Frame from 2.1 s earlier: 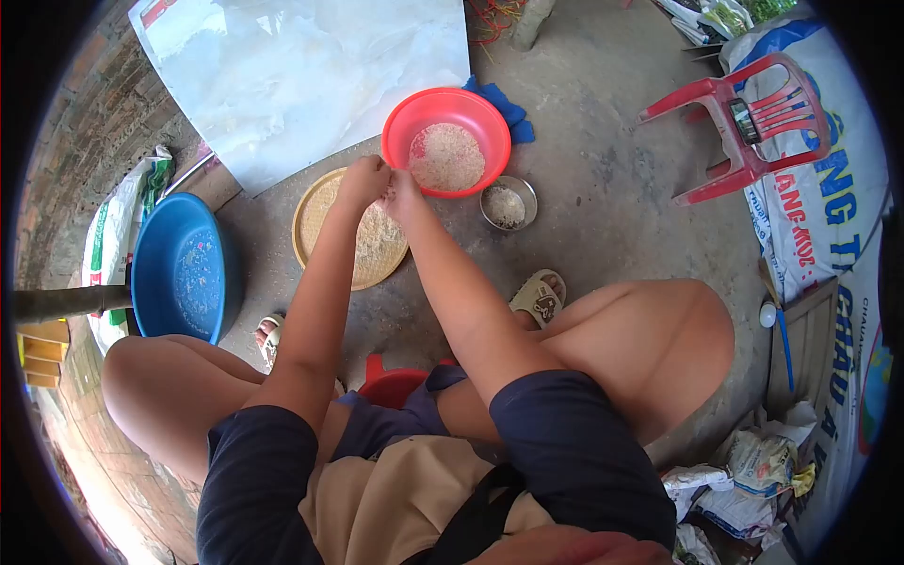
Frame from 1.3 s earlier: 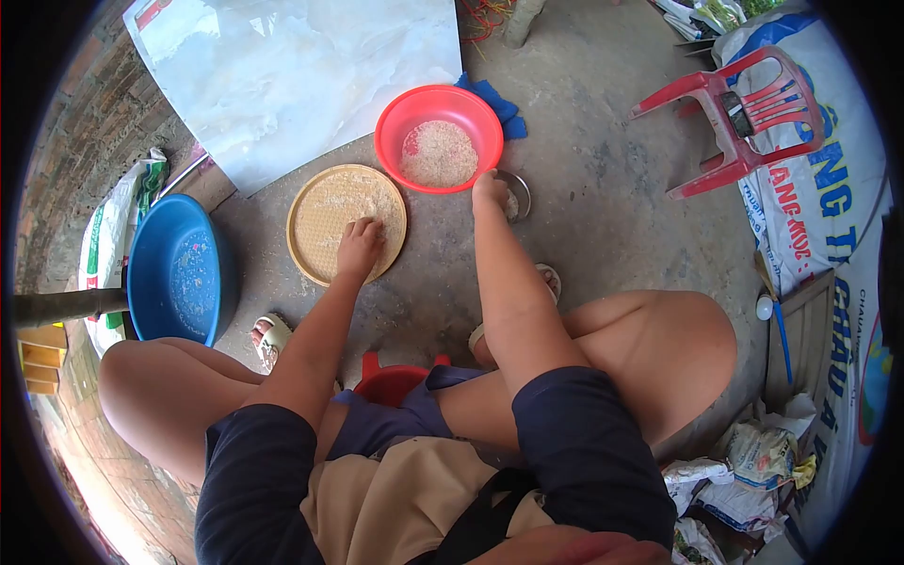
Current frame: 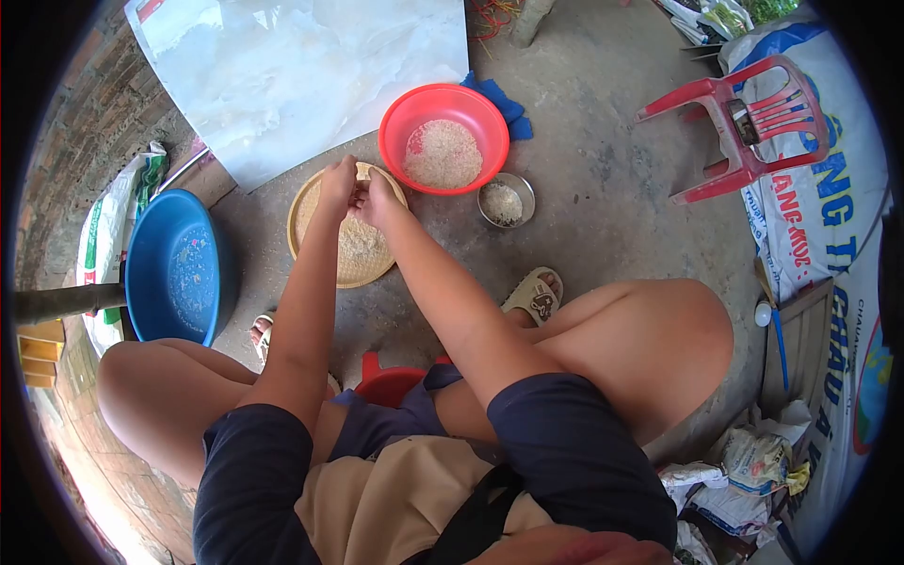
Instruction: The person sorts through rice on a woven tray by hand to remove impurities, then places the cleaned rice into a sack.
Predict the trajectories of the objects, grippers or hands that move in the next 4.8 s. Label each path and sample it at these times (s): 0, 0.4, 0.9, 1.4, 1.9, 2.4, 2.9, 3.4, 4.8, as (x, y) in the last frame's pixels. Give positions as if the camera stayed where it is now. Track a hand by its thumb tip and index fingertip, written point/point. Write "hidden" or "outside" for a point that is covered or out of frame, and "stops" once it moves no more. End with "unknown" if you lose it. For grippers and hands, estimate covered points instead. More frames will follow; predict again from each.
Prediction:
left hand: (350, 157)/(349, 175) (379, 169)/(375, 179) (359, 168)/(354, 171) (379, 213)/(368, 193) (391, 237)/(389, 217) (356, 204)/(360, 202) (318, 164)/(323, 185) (319, 145)/(323, 175) (366, 176)/(365, 189)
right hand: (371, 169)/(348, 179) (370, 167)/(362, 169) (455, 145)/(446, 154) (510, 185)/(511, 199) (443, 151)/(444, 152) (380, 179)/(379, 190) (378, 183)/(375, 196) (379, 184)/(375, 198) (382, 180)/(362, 195)

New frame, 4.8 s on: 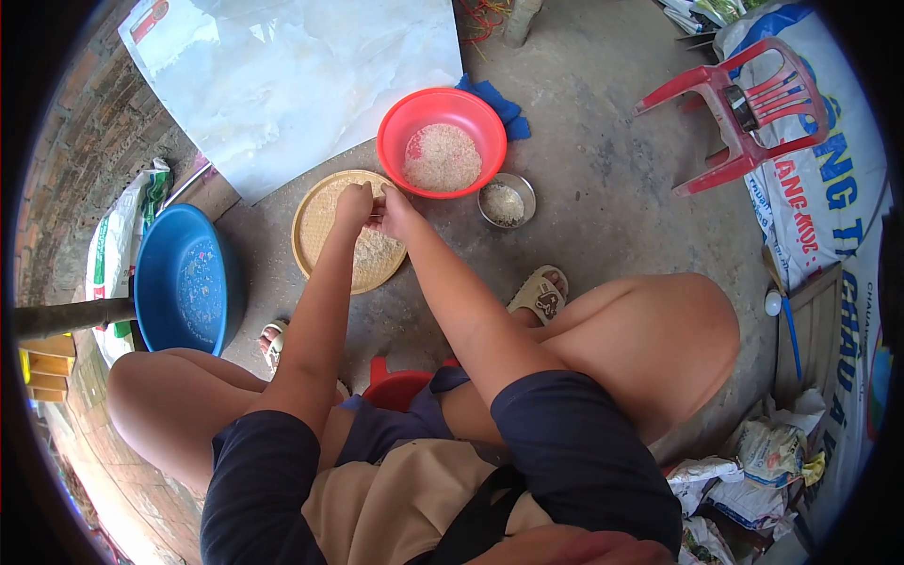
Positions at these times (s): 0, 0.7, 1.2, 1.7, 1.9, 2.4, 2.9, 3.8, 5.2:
left hand: (366, 183)/(366, 196) (379, 182)/(375, 188) (364, 201)/(357, 195) (397, 245)/(393, 228) (400, 247)/(397, 238) (381, 216)/(385, 218) (344, 177)/(341, 195) (355, 170)/(350, 190) (400, 241)/(388, 215)
right hand: (382, 186)/(362, 202) (380, 186)/(371, 187) (409, 161)/(416, 174) (514, 180)/(507, 191) (500, 186)/(508, 196) (407, 164)/(410, 159) (367, 190)/(363, 201) (377, 182)/(362, 196) (501, 175)/(496, 184)

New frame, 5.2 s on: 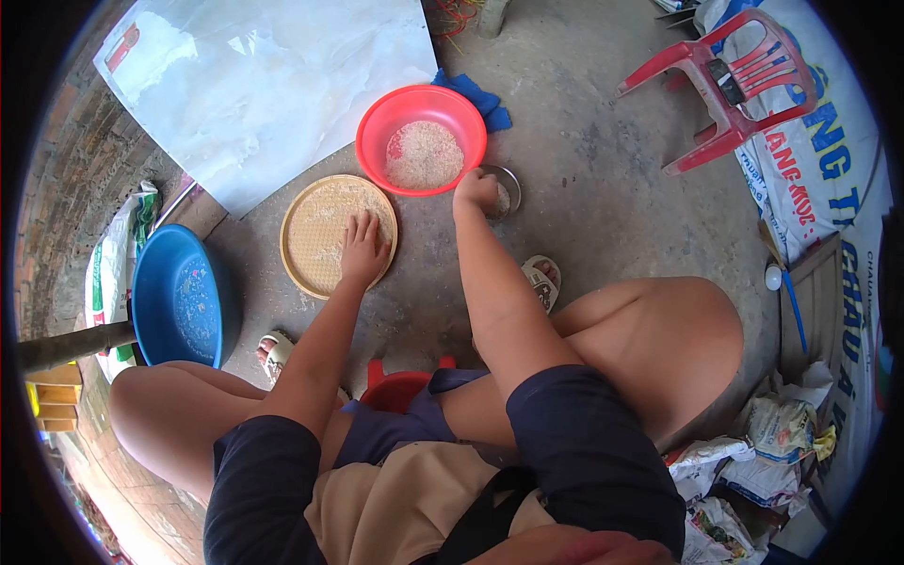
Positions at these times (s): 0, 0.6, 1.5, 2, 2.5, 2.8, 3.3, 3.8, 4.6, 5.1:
left hand: (386, 243)/(372, 217) (389, 244)/(386, 237) (326, 174)/(328, 195) (313, 174)/(317, 196) (306, 145)/(301, 160) (307, 137)/(307, 165) (354, 166)/(356, 188) (367, 187)/(363, 196) (342, 199)/(344, 199) (373, 235)/(358, 212)
right hand: (482, 167)/(478, 177) (467, 171)/(482, 172) (355, 194)/(344, 203) (362, 188)/(347, 203) (363, 188)/(349, 204) (361, 189)/(348, 204) (365, 185)/(346, 196) (362, 184)/(357, 187) (402, 147)/(393, 161) (500, 167)/(496, 173)

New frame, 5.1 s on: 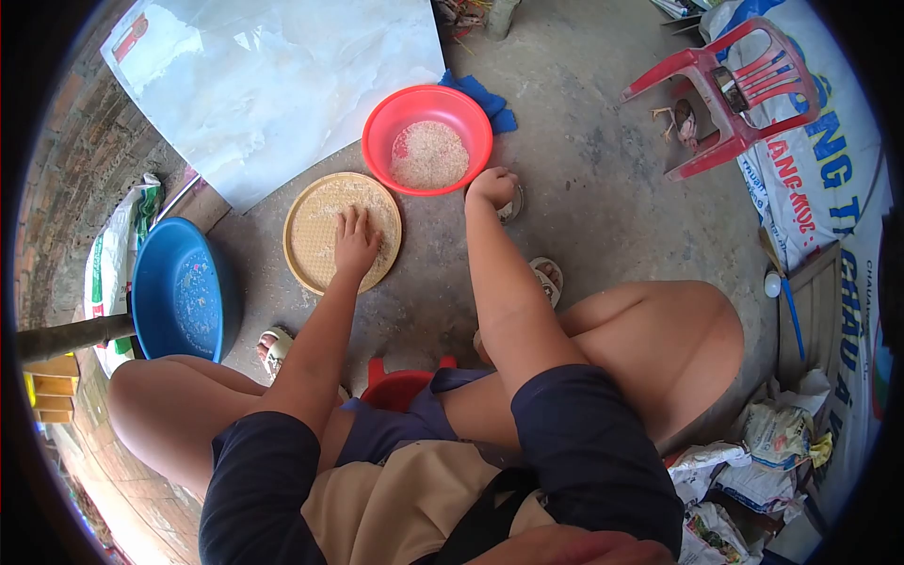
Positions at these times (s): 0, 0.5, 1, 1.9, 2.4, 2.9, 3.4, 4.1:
left hand: (378, 233)/(363, 210) (389, 246)/(377, 219) (370, 240)/(370, 230) (347, 181)/(342, 200) (380, 182)/(377, 188) (364, 232)/(352, 211) (325, 233)/(310, 215) (344, 228)/(345, 224)
right hand: (506, 169)/(501, 175) (459, 163)/(477, 155) (362, 204)/(364, 203) (372, 196)/(366, 205) (382, 182)/(374, 186) (468, 149)/(458, 163) (404, 202)/(406, 186) (350, 230)/(351, 218)

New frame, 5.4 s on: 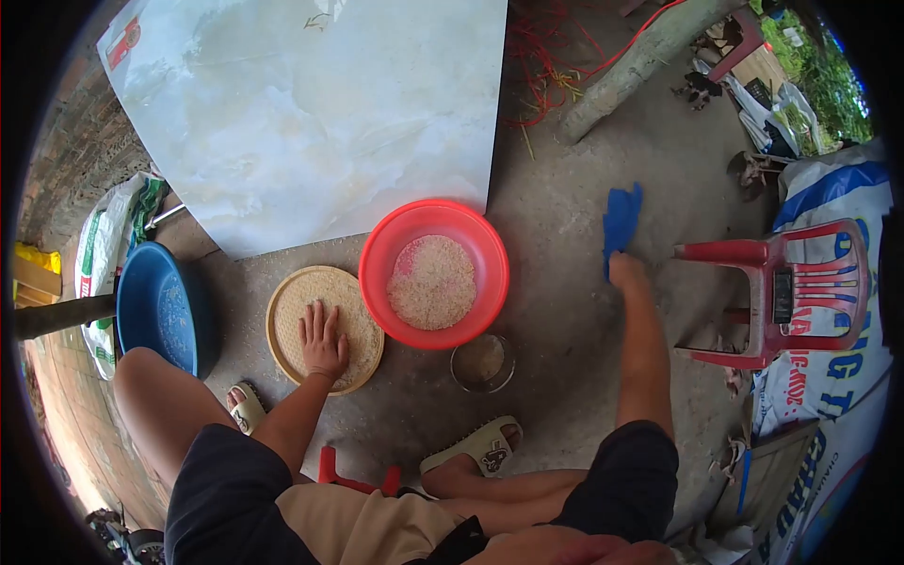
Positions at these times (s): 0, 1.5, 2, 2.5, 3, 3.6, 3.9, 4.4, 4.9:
blue cloth: (620, 223) (329, 268) (244, 267) stops
left hand: (341, 336)/(333, 307) (290, 279)/(314, 267) (241, 274)/(210, 260) (295, 313)/(317, 309) (297, 319)/(318, 318) (286, 320)/(294, 311) (286, 321)/(297, 313) (298, 313)/(311, 310) (287, 325)/(298, 313)
right hand: (626, 250)/(632, 247) (323, 304)/(340, 281) (318, 365)/(326, 320) (334, 363)/(328, 344) (328, 351)/(328, 342) (346, 360)/(345, 344) (342, 361)/(342, 354) (305, 347)/(304, 339) (343, 358)/(337, 344)

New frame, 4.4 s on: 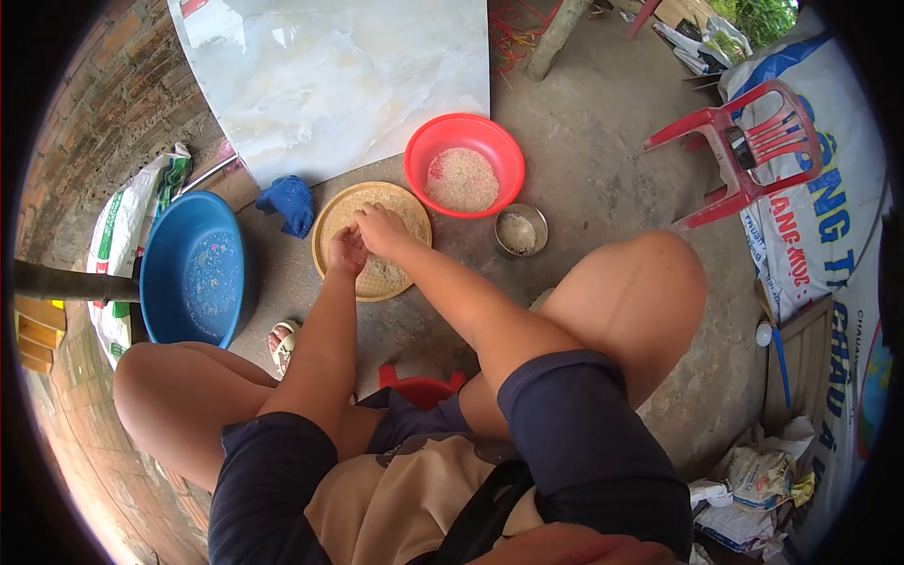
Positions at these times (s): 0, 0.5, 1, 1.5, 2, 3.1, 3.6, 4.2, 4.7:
left hand: (346, 225)/(359, 220) (335, 240)/(344, 229) (339, 235)/(349, 226) (346, 230)/(360, 225) (323, 193)/(329, 198) (392, 180)/(388, 188) (393, 170)/(386, 181) (376, 193)/(382, 194) (389, 233)/(379, 213)
right hand: (365, 229)/(364, 222) (396, 255)/(388, 244) (401, 254)/(398, 253) (361, 229)/(362, 225) (378, 206)/(383, 206) (397, 178)/(383, 180) (392, 181)/(378, 181) (390, 189)/(383, 201) (505, 155)/(496, 168)

